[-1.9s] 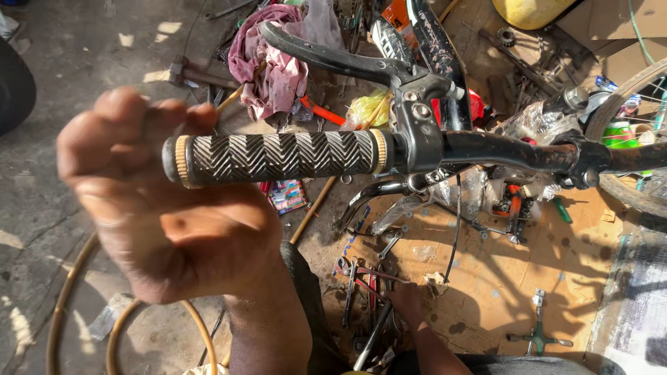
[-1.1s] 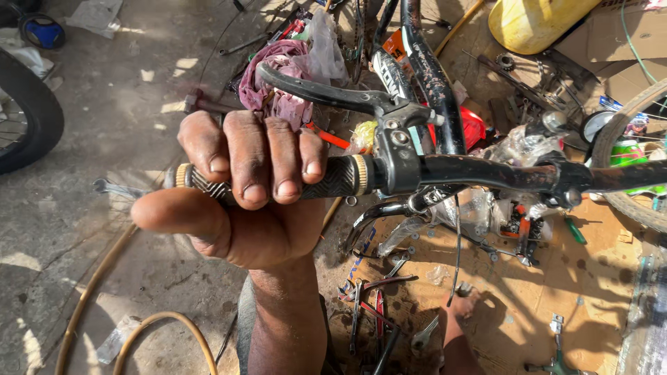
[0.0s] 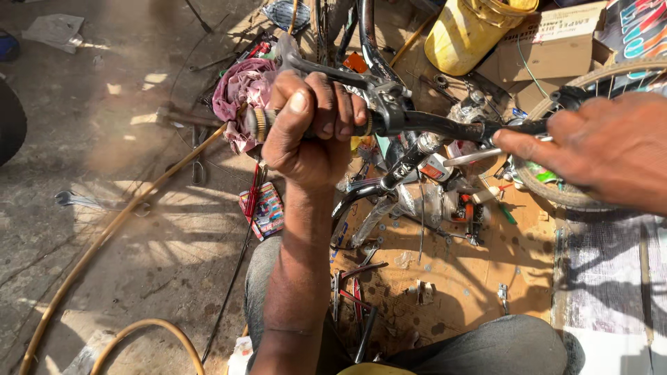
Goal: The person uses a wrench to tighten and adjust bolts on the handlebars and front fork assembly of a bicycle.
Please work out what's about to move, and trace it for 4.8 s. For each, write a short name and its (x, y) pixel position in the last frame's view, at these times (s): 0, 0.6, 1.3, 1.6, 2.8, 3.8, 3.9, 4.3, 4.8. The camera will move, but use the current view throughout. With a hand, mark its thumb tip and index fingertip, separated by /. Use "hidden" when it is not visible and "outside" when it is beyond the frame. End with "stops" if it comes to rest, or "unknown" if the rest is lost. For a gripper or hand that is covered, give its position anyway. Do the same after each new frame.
black bicycle handlebar and fork assembly: (486, 132) (481, 137) (492, 129) (463, 126) (412, 129) (513, 117) (514, 119) (522, 121) (517, 123)
large open-ended wrench: (495, 152) (491, 175) (482, 231) (427, 242) (426, 236) (424, 242) (432, 239) (408, 212) (480, 182)
left hand: (292, 98)/(303, 121) (290, 97)/(297, 114) (262, 75)/(275, 92) (216, 69)/(242, 87) (167, 64)/(218, 86) (259, 55)/(290, 82) (269, 58)/(296, 80) (279, 61)/(302, 83) (273, 64)/(297, 75)
right hand: (540, 172)/(474, 163) (572, 196)/(523, 171) (480, 235)/(479, 226) (430, 235)/(428, 231) (426, 234)/(427, 234) (421, 239)/(419, 242) (433, 238)/(430, 230) (414, 231)/(416, 213) (489, 182)/(472, 187)

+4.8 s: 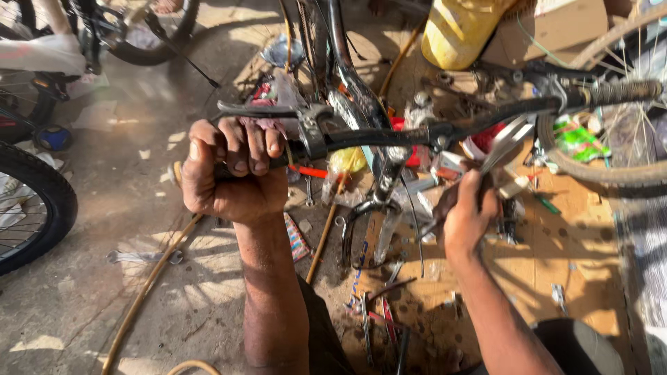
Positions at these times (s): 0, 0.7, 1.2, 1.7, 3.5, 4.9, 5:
black bicycle handlebar and fork assembly: (440, 133) (444, 134) (438, 138) (442, 130) (397, 172) (427, 117) (424, 116)
large open-ended wrench: (474, 177) (383, 300) (413, 211) (398, 271) (457, 254) stops
slim silver ring spanner: (367, 329) (367, 329) (367, 329) (367, 329) (367, 329) (380, 185) (375, 170)
left hand: (190, 145)/(214, 147) (197, 141)/(223, 154) (197, 149)/(223, 160) (198, 149)/(222, 152) (171, 182)/(188, 181) (367, 131)/(331, 102) (357, 139)/(336, 96)
right hand: (474, 179)/(460, 187) (382, 292)/(378, 258) (415, 209)/(407, 204) (386, 283)/(381, 273) (364, 322)/(371, 323) (370, 157)/(363, 153) (362, 145)/(356, 143)

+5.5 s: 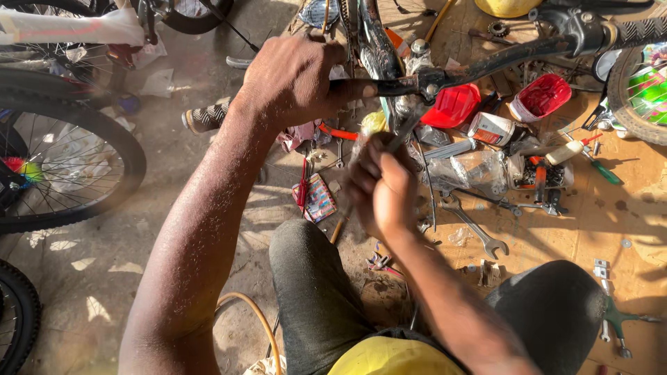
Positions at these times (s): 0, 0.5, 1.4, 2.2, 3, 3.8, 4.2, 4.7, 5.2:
black bicycle handlebar and fork assembly: (429, 81) (424, 88) (426, 93) (428, 81) (420, 83) (404, 90) (411, 93) (421, 92) (424, 87)
slim silver ring spanner: (386, 156) (403, 176) (468, 178) (390, 167) hidden hidden hidden (392, 179) (380, 177)
left hand: (369, 98)/(341, 76) (377, 92)/(341, 81) (379, 106)/(352, 100) (372, 122)/(358, 92) (408, 163)/(385, 150) (402, 171)/(385, 151) (388, 179)/(364, 151) (271, 81)/(242, 100) (274, 108)/(243, 103)
right hand: (376, 149)/(382, 158) (398, 151)/(392, 135) (444, 136)/(448, 141) (412, 134)/(400, 113) (637, 16)/(633, 21) (598, 20)/(595, 27) (661, 28)/(650, 35) (396, 150)/(392, 128) (406, 143)/(402, 141)

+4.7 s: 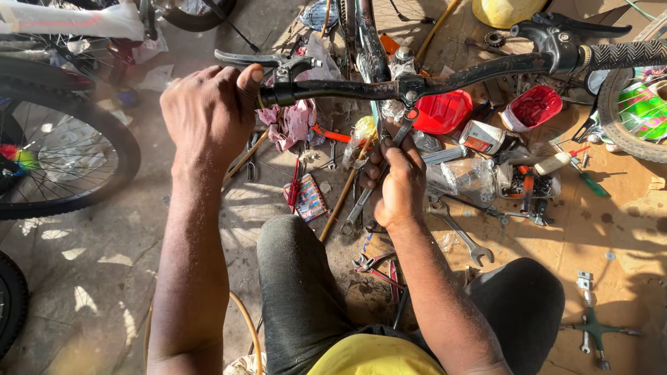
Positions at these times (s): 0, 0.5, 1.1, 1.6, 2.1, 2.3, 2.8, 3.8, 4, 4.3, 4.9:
slim silver ring spanner: (379, 172) (368, 167) (385, 170) (363, 156) (419, 182) (424, 179) (353, 152) (384, 167) (357, 144) (351, 137) (399, 183)
left hand: (264, 70)/(236, 87) (268, 98)/(239, 92) (257, 94)/(237, 95) (263, 98)/(241, 93) (258, 95)/(240, 92) (261, 95)/(237, 95) (265, 92)/(238, 93) (267, 95)/(248, 93) (268, 96)/(247, 93) (269, 92)/(244, 91) (262, 92)/(238, 101)
right hand: (387, 146)/(384, 124) (395, 138)/(391, 136) (389, 141)/(388, 130) (387, 131)/(382, 122) (412, 144)/(400, 140) (407, 144)/(401, 149) (379, 124)/(381, 110) (382, 151)/(376, 134) (369, 119)/(375, 100) (373, 119)/(380, 98) (395, 157)/(388, 166)

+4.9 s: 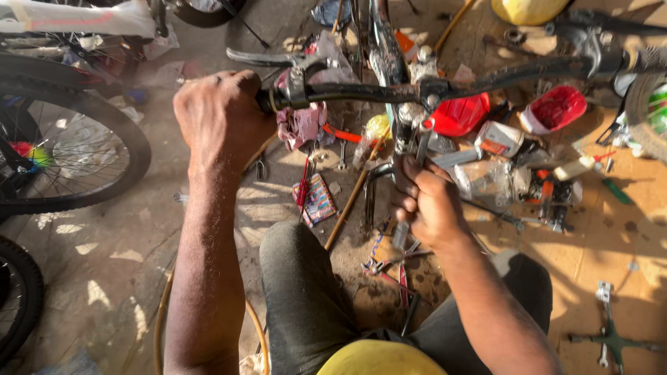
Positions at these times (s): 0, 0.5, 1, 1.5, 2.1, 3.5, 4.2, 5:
black bicycle handlebar and fork assembly: (431, 92) (428, 79) (428, 85) (432, 99) (421, 108) (422, 93) (426, 90) (424, 98)
slim silver ring spanner: (413, 185) (360, 129) (356, 124) (429, 197) (354, 155) (417, 193) (365, 161) (356, 153)
left hand: (273, 89)/(249, 98) (276, 89)/(254, 89) (274, 95)/(253, 92) (267, 110)/(250, 112) (262, 114)/(248, 111) (267, 104)/(254, 95) (264, 102)/(252, 100) (265, 111)/(251, 109)
right hand: (409, 158)/(402, 167) (376, 107)/(369, 98) (379, 101)/(372, 101) (421, 165)/(405, 169) (369, 134)/(362, 141) (414, 150)/(402, 166) (382, 130)/(377, 145) (375, 125)/(366, 124)

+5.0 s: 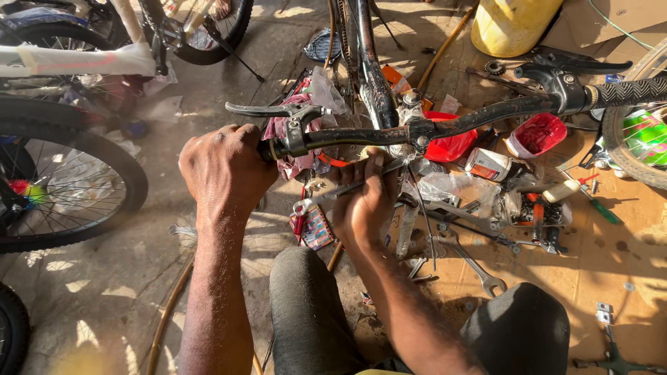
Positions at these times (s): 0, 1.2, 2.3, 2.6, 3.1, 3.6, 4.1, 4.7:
slim silver ring spanner: (356, 184) (360, 189) (395, 217) (371, 205) (350, 160) (376, 196) (366, 197) (353, 168)
left hand: (268, 148)/(255, 146) (267, 143)/(253, 144) (272, 144)/(259, 143) (272, 144)/(258, 148) (278, 135)/(256, 141) (273, 147)/(256, 139) (286, 152)/(258, 148) (278, 147)/(256, 144)
right hand: (374, 158)/(365, 156) (379, 163)/(369, 162) (428, 165)/(392, 188) (377, 180)/(372, 178) (373, 139)/(368, 144) (420, 161)/(376, 180) (383, 168)/(370, 169) (413, 167)/(375, 155)

